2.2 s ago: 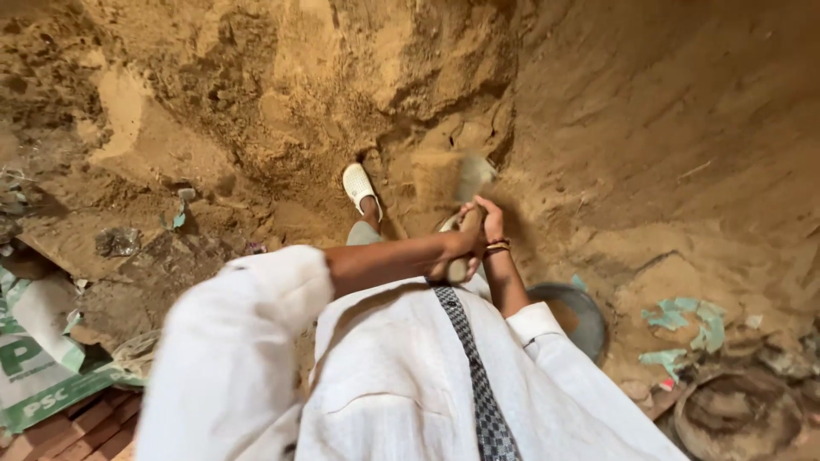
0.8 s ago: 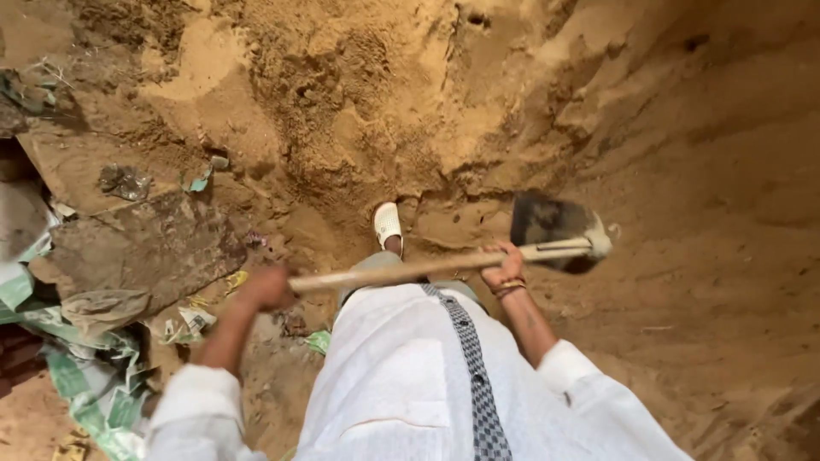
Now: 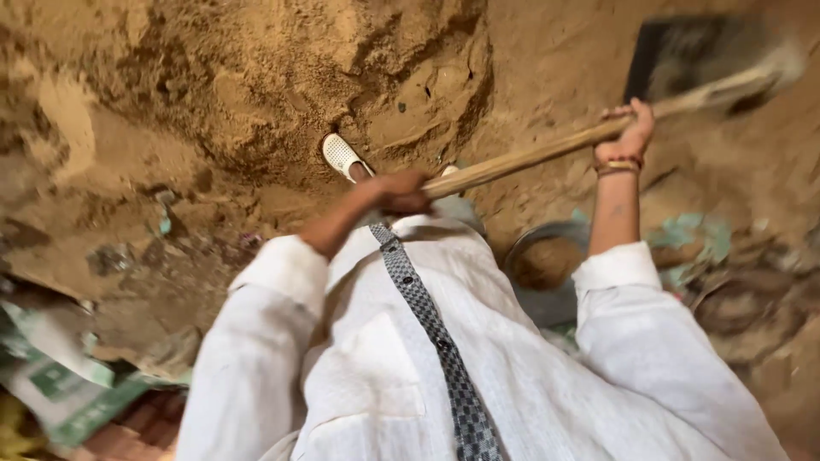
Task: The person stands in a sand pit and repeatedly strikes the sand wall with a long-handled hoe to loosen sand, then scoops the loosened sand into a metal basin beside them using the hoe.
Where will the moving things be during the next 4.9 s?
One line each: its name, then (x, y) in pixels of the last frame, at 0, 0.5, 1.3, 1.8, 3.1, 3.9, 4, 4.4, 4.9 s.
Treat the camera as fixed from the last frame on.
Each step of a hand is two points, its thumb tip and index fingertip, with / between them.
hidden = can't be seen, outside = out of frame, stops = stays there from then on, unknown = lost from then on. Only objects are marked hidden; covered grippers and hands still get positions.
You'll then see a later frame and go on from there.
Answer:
long wooden-handled hoe: (589, 136) (443, 157) (443, 150) (469, 187) (419, 176) (248, 44) (236, 41) (225, 9) outside
left hand: (436, 215)/(430, 205) (398, 235)/(394, 231) (473, 190)/(471, 194) (411, 238)/(402, 241) (274, 284)/(272, 275) (331, 141)/(326, 134) (311, 104)/(315, 108) (335, 32)/(344, 40) (328, 21)/(331, 28)
right hand: (629, 104)/(623, 116) (393, 206)/(390, 214) (455, 171)/(446, 175) (512, 144)/(508, 149) (466, 127)/(471, 134) (296, 97)/(303, 111) (323, 108)/(330, 117) (301, 77)/(293, 48) (294, 88)/(272, 40)

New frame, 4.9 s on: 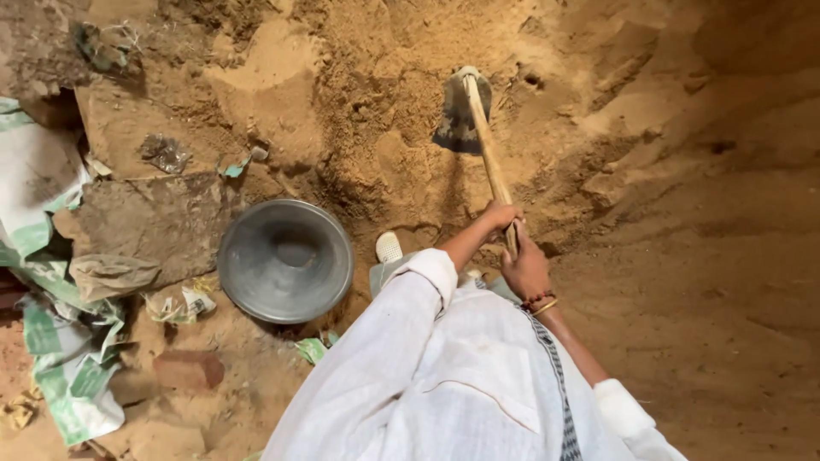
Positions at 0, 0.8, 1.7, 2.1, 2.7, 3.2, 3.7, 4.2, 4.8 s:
long wooden-handled hoe: (487, 147) (513, 148) (342, 82) (409, 121) (482, 176) (483, 178) (521, 207) (497, 197) (511, 215)
left hand: (522, 213)/(518, 217) (530, 178)/(527, 185) (399, 126)/(402, 132) (452, 160)/(449, 168) (518, 208)/(519, 217) (518, 199)/(518, 207) (547, 245)/(542, 250) (526, 239)/(516, 249) (521, 228)/(520, 236)
right hand: (502, 251)/(516, 219) (579, 266)/(587, 236) (411, 185)/(404, 158) (440, 197)/(435, 179) (502, 253)/(493, 242) (511, 243)/(501, 234) (567, 317)/(575, 294) (568, 337)/(576, 311) (538, 278)/(540, 268)

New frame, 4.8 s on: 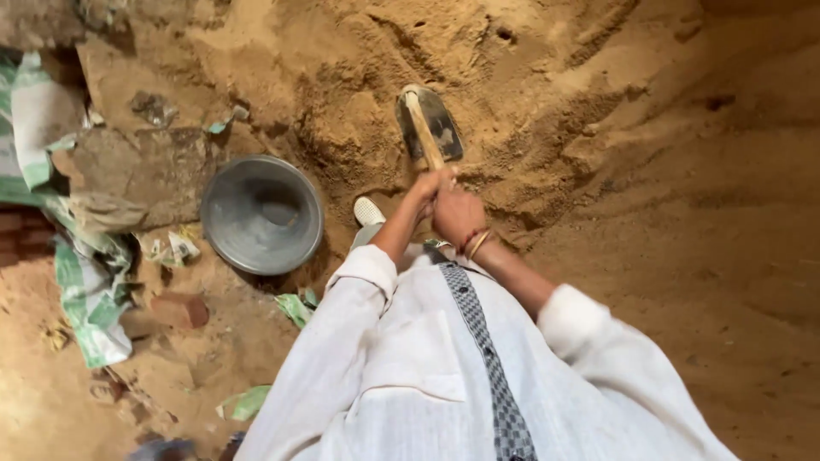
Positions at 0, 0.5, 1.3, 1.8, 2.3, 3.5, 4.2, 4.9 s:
long wooden-handled hoe: (427, 141) (436, 144) hidden hidden (450, 190) (420, 145) stops
round grey metal basin: (261, 215) (261, 215) (258, 208) (260, 217) (270, 214) (446, 360) (441, 425) (437, 420)
left hand: (455, 166)/(455, 175) (478, 178)/(475, 196) (295, 204)/(296, 199) (304, 187)/(307, 180) (277, 207)/(276, 205) (404, 337)/(428, 330) (351, 281)/(358, 265) (346, 222)/(351, 229)

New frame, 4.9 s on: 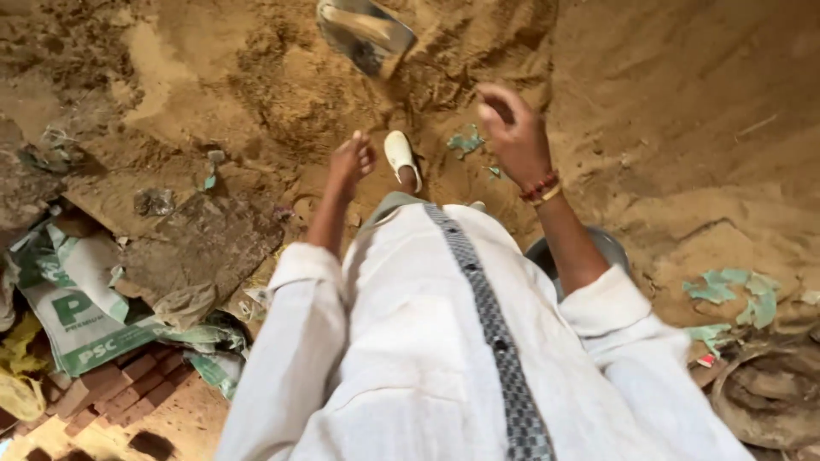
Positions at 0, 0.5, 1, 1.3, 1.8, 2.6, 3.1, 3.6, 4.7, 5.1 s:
long wooden-handled hoe: (365, 28) (365, 39) (372, 92) (351, 51) (401, 70) (456, 154) (451, 138) (483, 179) (511, 191) (452, 215)
left hand: (358, 133)/(369, 140) (409, 50)/(412, 56) (426, 132)/(428, 140) (409, 92)/(412, 103) (468, 133)/(460, 136) (504, 210)/(502, 220) (486, 189)/(491, 201) (506, 195)/(511, 201) (532, 184)/(527, 190) (457, 194)/(456, 200)
right hand: (482, 112)/(481, 94) (420, 85)/(420, 64) (457, 205)/(464, 177) (456, 193)/(467, 164) (460, 166)/(467, 144) (486, 238)/(499, 230) (468, 208)/(467, 210) (515, 269)/(516, 268) (607, 375)/(618, 357) (601, 335)/(609, 320)

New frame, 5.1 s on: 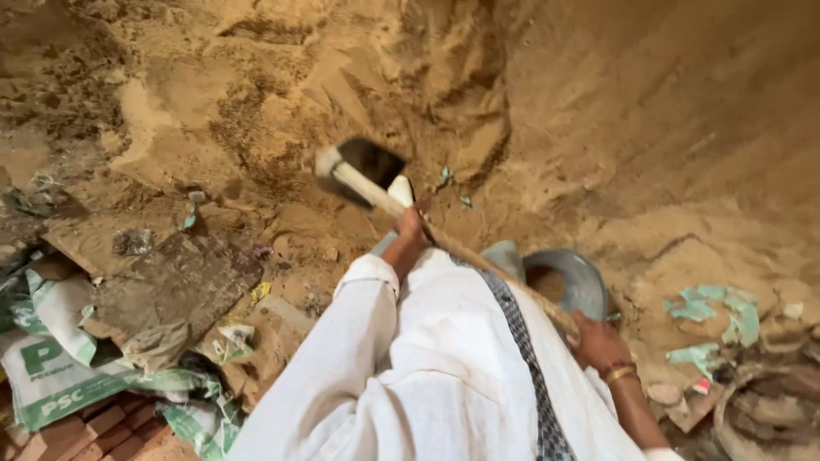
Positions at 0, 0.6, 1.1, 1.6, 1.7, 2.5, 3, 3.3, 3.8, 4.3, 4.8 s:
long wooden-handled hoe: (413, 224) (301, 73) (328, 118) (332, 101) (342, 104) (529, 327) (462, 159) (427, 84) (387, 91) (403, 102) (431, 146)
left hand: (417, 204)/(417, 210) (323, 72)/(326, 78) (389, 156)/(391, 160) (382, 126)/(384, 134) (380, 118)/(381, 127) (538, 316)/(535, 322) (470, 154)/(471, 159) (434, 57)/(438, 72) (434, 165)/(434, 176) (439, 172)/(437, 180) (447, 150)/(444, 158)
right hand: (566, 334)/(573, 318) (402, 168)/(411, 156) (394, 194)/(404, 183) (379, 153)/(384, 154) (387, 155)/(396, 158) outside (537, 334)/(547, 323) (465, 191)/(479, 174) (411, 184)/(421, 172) (415, 183)/(418, 187) (466, 257)/(474, 244)

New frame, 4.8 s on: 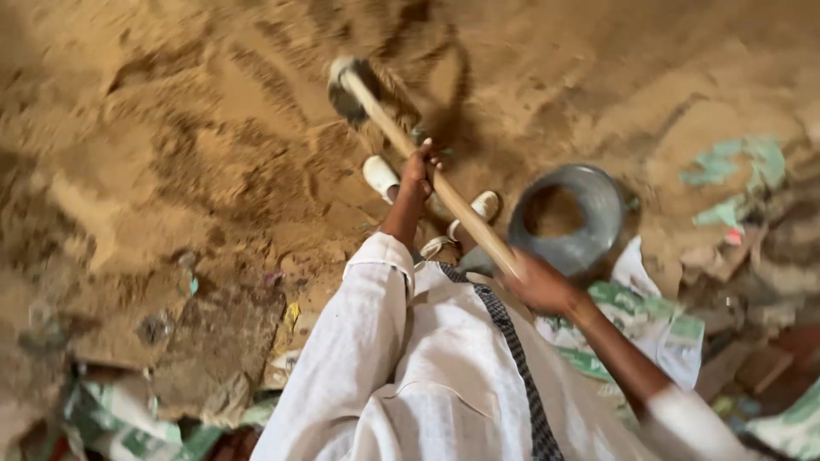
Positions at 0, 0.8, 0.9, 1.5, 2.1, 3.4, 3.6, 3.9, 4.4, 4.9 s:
long wooden-handled hoe: (413, 154) (542, 222) (520, 204) (291, 117) (360, 164) (562, 282) (521, 209) (426, 79) (323, 87) (374, 126)
left hand: (428, 138)/(428, 147) (527, 214)/(527, 203) (503, 171)/(503, 177) (272, 79)/(279, 84) (443, 196)/(445, 203) (558, 253)/(555, 258) (511, 180)/(515, 188) (418, 40)/(412, 51) (391, 133)/(389, 142) (439, 185)/(440, 197)
right hand: (498, 277)/(500, 254) (643, 375)/(647, 361) (635, 351)/(639, 340) (371, 185)/(375, 166) (445, 245)/(441, 227) (634, 447)/(641, 433) (606, 367)/(610, 353) (540, 238)/(550, 221) (395, 186)/(396, 179) (427, 226)/(428, 224)

